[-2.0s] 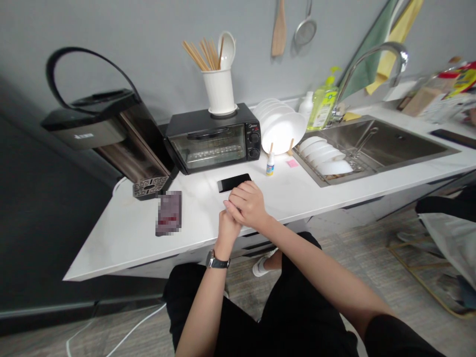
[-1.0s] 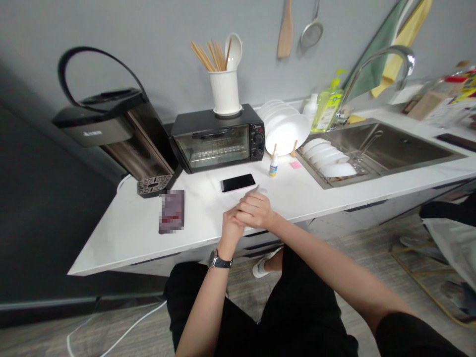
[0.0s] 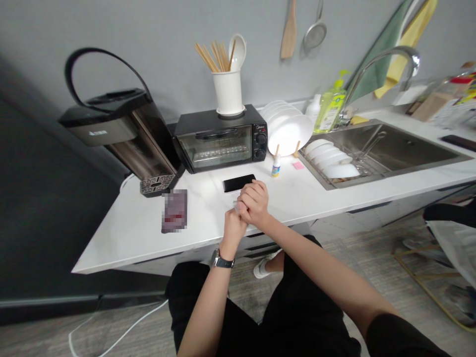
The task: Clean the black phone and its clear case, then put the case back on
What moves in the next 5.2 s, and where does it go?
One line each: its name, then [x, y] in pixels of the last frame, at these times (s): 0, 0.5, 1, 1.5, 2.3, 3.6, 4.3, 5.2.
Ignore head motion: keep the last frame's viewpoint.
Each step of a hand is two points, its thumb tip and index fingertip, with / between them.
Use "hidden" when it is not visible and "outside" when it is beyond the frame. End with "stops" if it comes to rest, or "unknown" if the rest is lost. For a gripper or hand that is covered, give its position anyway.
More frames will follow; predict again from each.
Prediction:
clear phone case: [238, 202] [237, 202] [245, 197] [245, 204] [237, 214] stops
light gray cleaning cloth: [239, 203] [242, 202] [251, 194] [269, 197] [270, 197] [240, 164] [246, 164] [242, 163]
left hand: [244, 213]/[246, 220] [242, 213]/[246, 218] [245, 205]/[252, 198] [243, 204]/[229, 189] [249, 188]/[250, 177] [234, 170]/[244, 167] [237, 171]/[247, 167] [225, 167]/[239, 164]
right hand: [237, 202]/[237, 206] [235, 196]/[239, 203] [260, 176]/[257, 192] [269, 189]/[266, 186] [268, 189]/[265, 189] [233, 185]/[232, 165] [233, 189]/[238, 166] [220, 214]/[222, 187]

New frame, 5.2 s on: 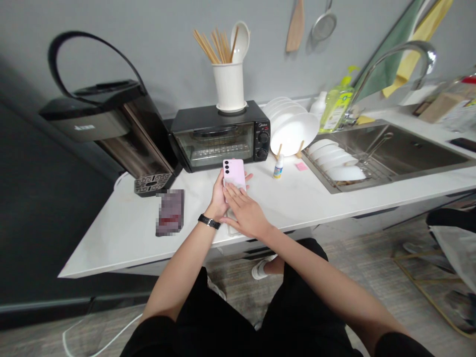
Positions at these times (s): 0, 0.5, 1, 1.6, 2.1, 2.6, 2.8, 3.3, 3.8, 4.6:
pink smartphone with black screen: [234, 178] [236, 185] [237, 182] [232, 180] [236, 179] [236, 185] [234, 180] [236, 186] [238, 185] [243, 185]
light gray cleaning cloth: [244, 163] [241, 163] [246, 173] [236, 191] [230, 189] [240, 164] [230, 190] [239, 168] [247, 169] [236, 166]
left hand: [225, 168]/[240, 164] [232, 171]/[244, 166] [228, 170]/[240, 164] [223, 169]/[236, 162] [227, 170]/[239, 164] [231, 172]/[244, 165] [225, 170]/[239, 165] [232, 172]/[245, 167] [232, 171]/[244, 166] [237, 175]/[248, 169]
right hand: [219, 219]/[221, 189] [225, 192]/[233, 167] [235, 196]/[240, 172] [229, 221]/[230, 192] [219, 221]/[222, 190] [224, 195]/[232, 168] [218, 225]/[222, 191] [224, 202]/[231, 173] [232, 199]/[239, 170] [221, 199]/[232, 168]

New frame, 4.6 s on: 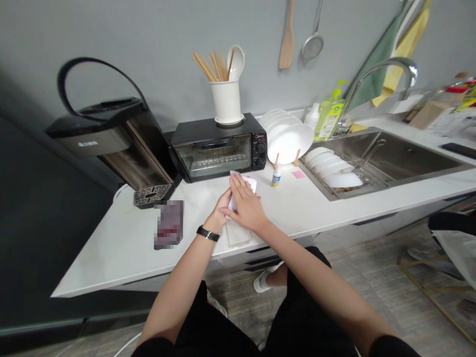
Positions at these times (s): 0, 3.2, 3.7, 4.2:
pink smartphone with black screen: [242, 194] [236, 194] [230, 190] [233, 187]
light gray cleaning cloth: [234, 176] [245, 177] [236, 204] [237, 193]
left hand: [236, 185]/[247, 177] [229, 182]/[239, 175] [218, 180]/[232, 171] [223, 180]/[235, 173]
right hand: [220, 209]/[231, 178] [227, 209]/[239, 177] [218, 243]/[226, 205] [213, 232]/[221, 196]

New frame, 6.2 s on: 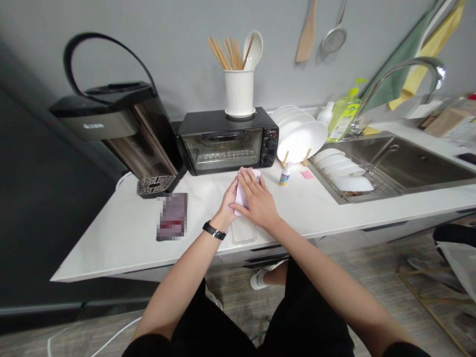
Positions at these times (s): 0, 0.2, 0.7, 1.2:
light gray cleaning cloth: [244, 172] [244, 186] [256, 182] hidden
right hand: [230, 202]/[238, 172] [230, 216]/[234, 187] [244, 206]/[251, 178] [229, 205]/[233, 179]

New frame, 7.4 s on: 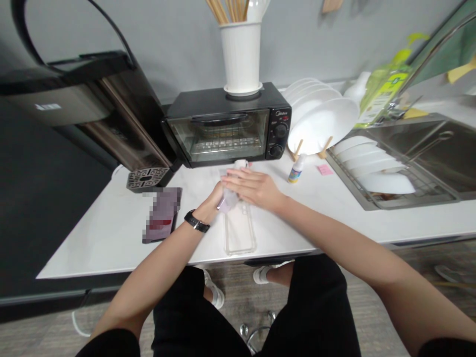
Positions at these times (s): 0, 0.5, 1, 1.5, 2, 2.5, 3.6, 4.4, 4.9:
pink smartphone with black screen: hidden hidden [240, 174] [252, 170] [238, 177] [239, 177] [239, 179] [230, 183] [231, 182]
light gray cleaning cloth: [231, 191] [242, 181] [245, 176] [247, 166] [247, 179] [248, 169] [253, 170] [245, 179] [233, 201]
right hand: [236, 189]/[220, 184] [241, 182]/[233, 175] [247, 170]/[239, 165] [259, 158]/[245, 152] [257, 177]/[241, 166] [259, 174]/[249, 158] [262, 174]/[252, 157] [257, 181]/[245, 169] [241, 207]/[222, 208]

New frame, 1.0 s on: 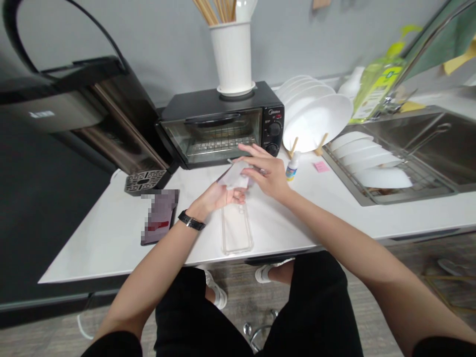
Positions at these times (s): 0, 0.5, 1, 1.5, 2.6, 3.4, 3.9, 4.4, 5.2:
pink smartphone with black screen: [234, 175] [246, 170] [234, 177] [234, 177] [234, 179] [226, 183] [226, 182] [226, 181] [230, 178]
light gray cleaning cloth: [238, 176] [241, 166] [239, 179] [240, 169] [245, 170] [238, 179] [226, 201] [240, 175] [241, 180]
right hand: [240, 170]/[232, 165] [252, 157]/[239, 152] [250, 177]/[233, 166] [253, 174]/[240, 158] [256, 173]/[244, 157] [250, 180]/[237, 169] [235, 207]/[215, 208] [251, 182]/[241, 166] [250, 178]/[235, 167]

